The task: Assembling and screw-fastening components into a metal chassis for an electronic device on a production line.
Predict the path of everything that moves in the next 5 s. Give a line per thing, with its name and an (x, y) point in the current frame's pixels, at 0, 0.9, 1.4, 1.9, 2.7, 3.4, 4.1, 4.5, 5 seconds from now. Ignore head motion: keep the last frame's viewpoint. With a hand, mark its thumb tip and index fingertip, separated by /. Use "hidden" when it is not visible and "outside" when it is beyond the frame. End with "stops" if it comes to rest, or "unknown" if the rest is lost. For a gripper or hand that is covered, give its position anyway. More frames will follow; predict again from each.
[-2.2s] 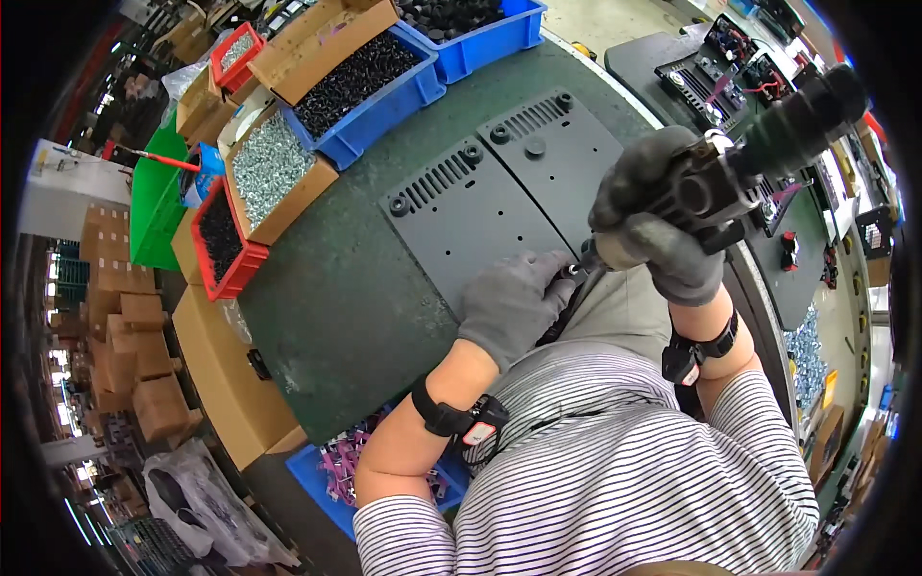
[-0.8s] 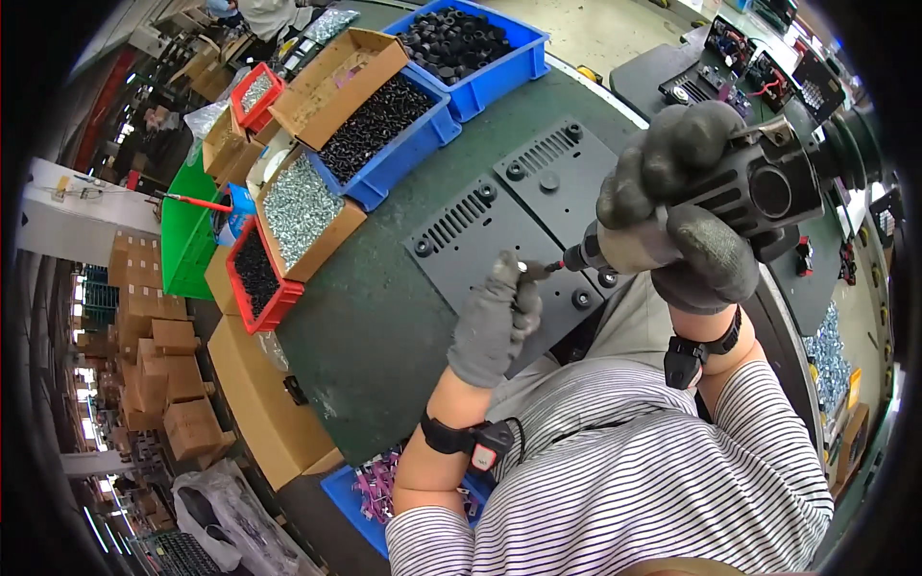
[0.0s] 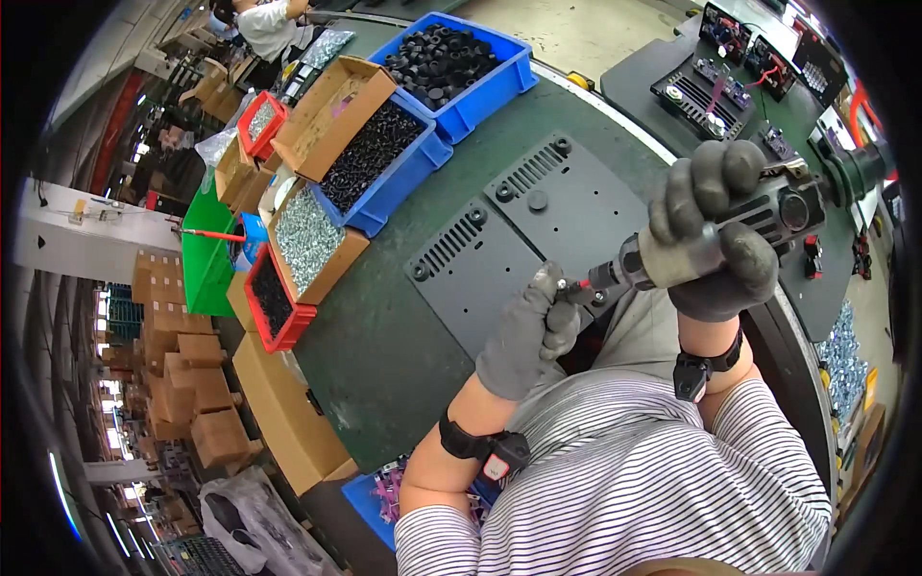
pneumatic screwdriver with orange hose: (713, 242) (744, 268) (718, 259) (645, 277) (496, 354) (460, 341) (594, 276) (526, 256) (532, 331)
round black rubber foot: (537, 200) (537, 200) (519, 258) (501, 314) (505, 375) stops
left hand: (544, 263)/(578, 301) (572, 261)/(595, 298) (534, 201)/(525, 194) (492, 310)/(479, 296) (519, 385)/(504, 363) (519, 383)/(504, 370) (280, 228)/(296, 225) (515, 325)/(501, 257) (458, 287)/(464, 269)
right hand: (742, 244)/(731, 162) (757, 282)/(773, 217) (708, 269)/(710, 194) (632, 294)/(627, 201) (474, 388)/(458, 335) (443, 387)/(429, 360) (654, 211)/(562, 221) (632, 188)/(513, 192) (514, 342)/(499, 335)

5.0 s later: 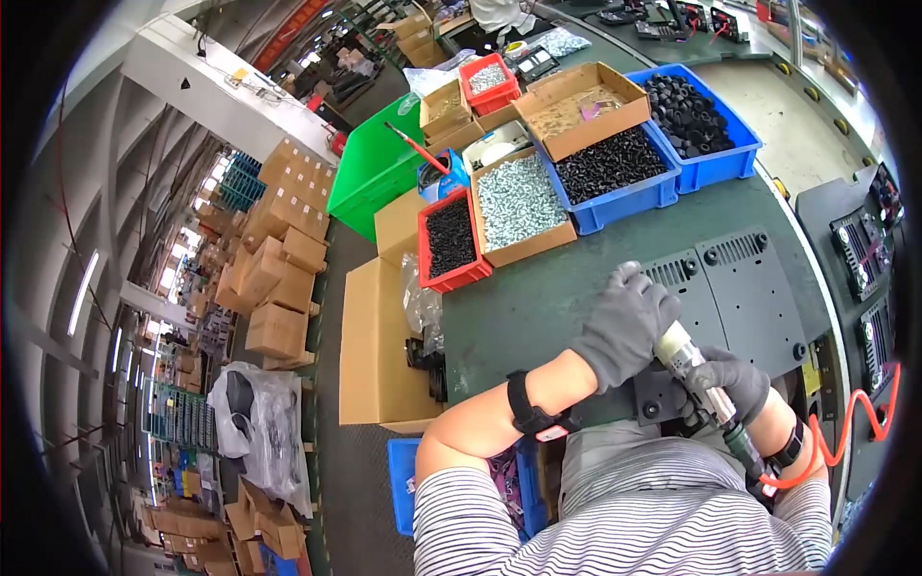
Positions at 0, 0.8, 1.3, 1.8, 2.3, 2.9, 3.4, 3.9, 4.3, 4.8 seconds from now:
pneumatic screwdriver with orange hose: (699, 379) (682, 368) (680, 367) (696, 365) (754, 457) (757, 475) (756, 488) (743, 487) stops
left hand: (654, 316)/(666, 302) (460, 243)/(456, 239) (446, 231)/(451, 227) (575, 294)/(597, 282) (668, 326)/(684, 317) (718, 355)/(726, 361) (738, 373)/(744, 371) (649, 334)/(668, 314) (638, 322)/(657, 310) (655, 335)/(671, 321)
right hand: (693, 380)/(670, 371) (667, 390)/(664, 371) (667, 389)/(666, 371) (684, 396)/(679, 371) (739, 502)/(738, 455) (739, 517)/(742, 477) (739, 527)/(745, 478) (729, 516)/(735, 486) (727, 512)/(733, 482) (729, 508)/(734, 476)

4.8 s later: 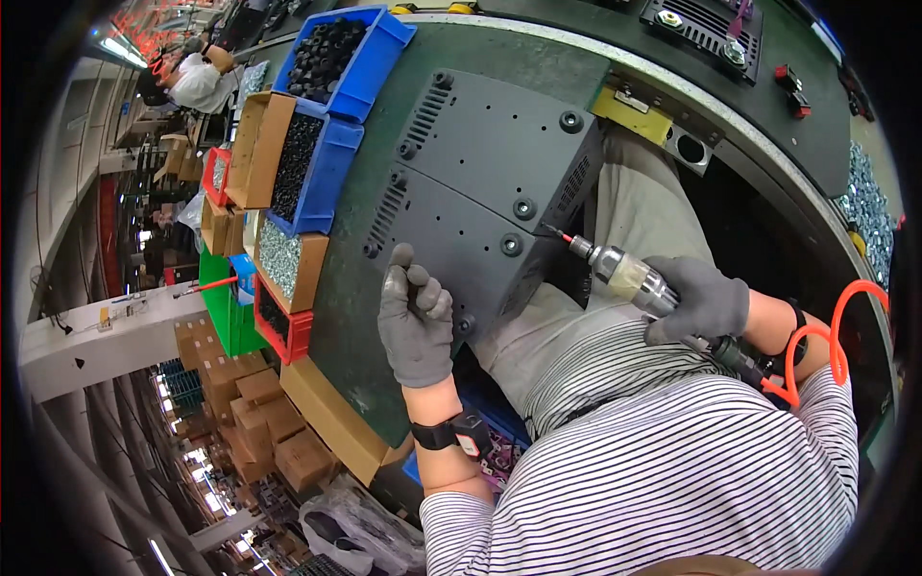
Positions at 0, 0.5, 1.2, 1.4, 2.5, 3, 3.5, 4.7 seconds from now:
pneumatic screwdriver with orange hose: (653, 294) (580, 324) (521, 327) (533, 291) (591, 245) (590, 241) (588, 250) (772, 220)
dark grey metal chassis: (458, 248) (458, 248) (458, 248) (467, 238) (419, 267) (430, 261) (446, 252) (411, 257)
left hand: (391, 273)/(400, 246) (396, 308)/(423, 289) (405, 343)/(434, 323) (509, 355)/(506, 351) (418, 236)/(392, 242) (417, 237)/(389, 244) (417, 238)/(392, 240) (409, 246)/(389, 212)
right hand: (653, 339)/(641, 295) (601, 391)/(565, 324) (542, 387)/(504, 335) (549, 355)/(511, 300) (612, 321)/(569, 260) (606, 322)/(573, 259) (590, 334)/(552, 257) (755, 235)/(748, 219)

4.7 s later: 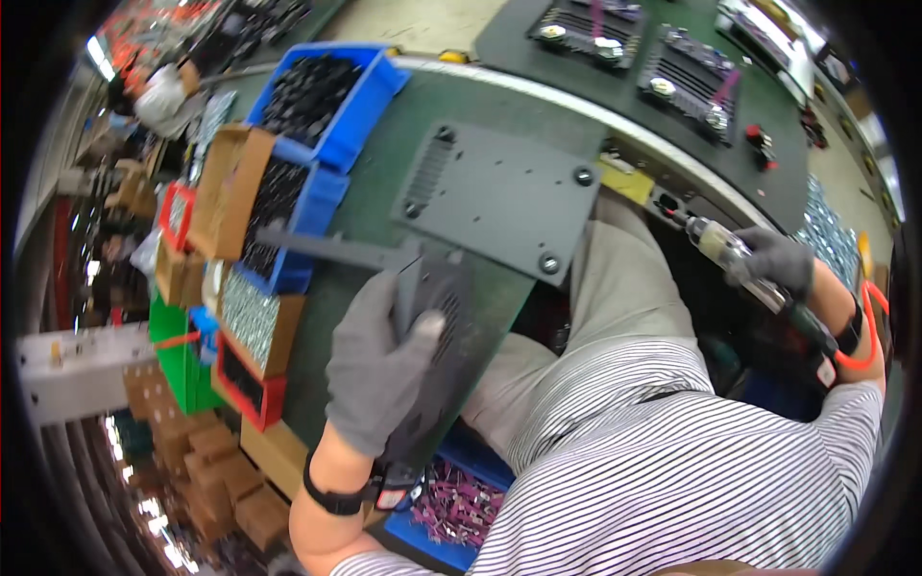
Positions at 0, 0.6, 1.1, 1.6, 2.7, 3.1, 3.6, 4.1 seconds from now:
pneumatic screwdriver with orange hose: (745, 265) (685, 191) stops
dark grey metal chassis: (418, 324) (415, 327) (403, 333) (402, 335) (408, 288) stops
dark grey metal chassis: (497, 199) (497, 199) (493, 207) (501, 109) (460, 172) (473, 155) stops
red and black terminal block: (759, 147) (759, 147) (759, 147) (759, 147) (759, 147) (759, 147) (767, 147) (524, 341)
left hand: (427, 316)/(399, 278) (430, 324)/(408, 296) (371, 473)/(344, 385) (425, 413)/(407, 403) (461, 347)/(441, 340) (450, 346)/(415, 337) (489, 416)/(483, 396) (573, 354)/(547, 302)
right hand: (733, 281)/(722, 265) (691, 221)/(676, 251) (555, 301)/(549, 307) (596, 81)/(551, 52) (549, 184)/(527, 112) (772, 132)/(785, 106) (775, 163)/(766, 141) (535, 365)/(494, 335)

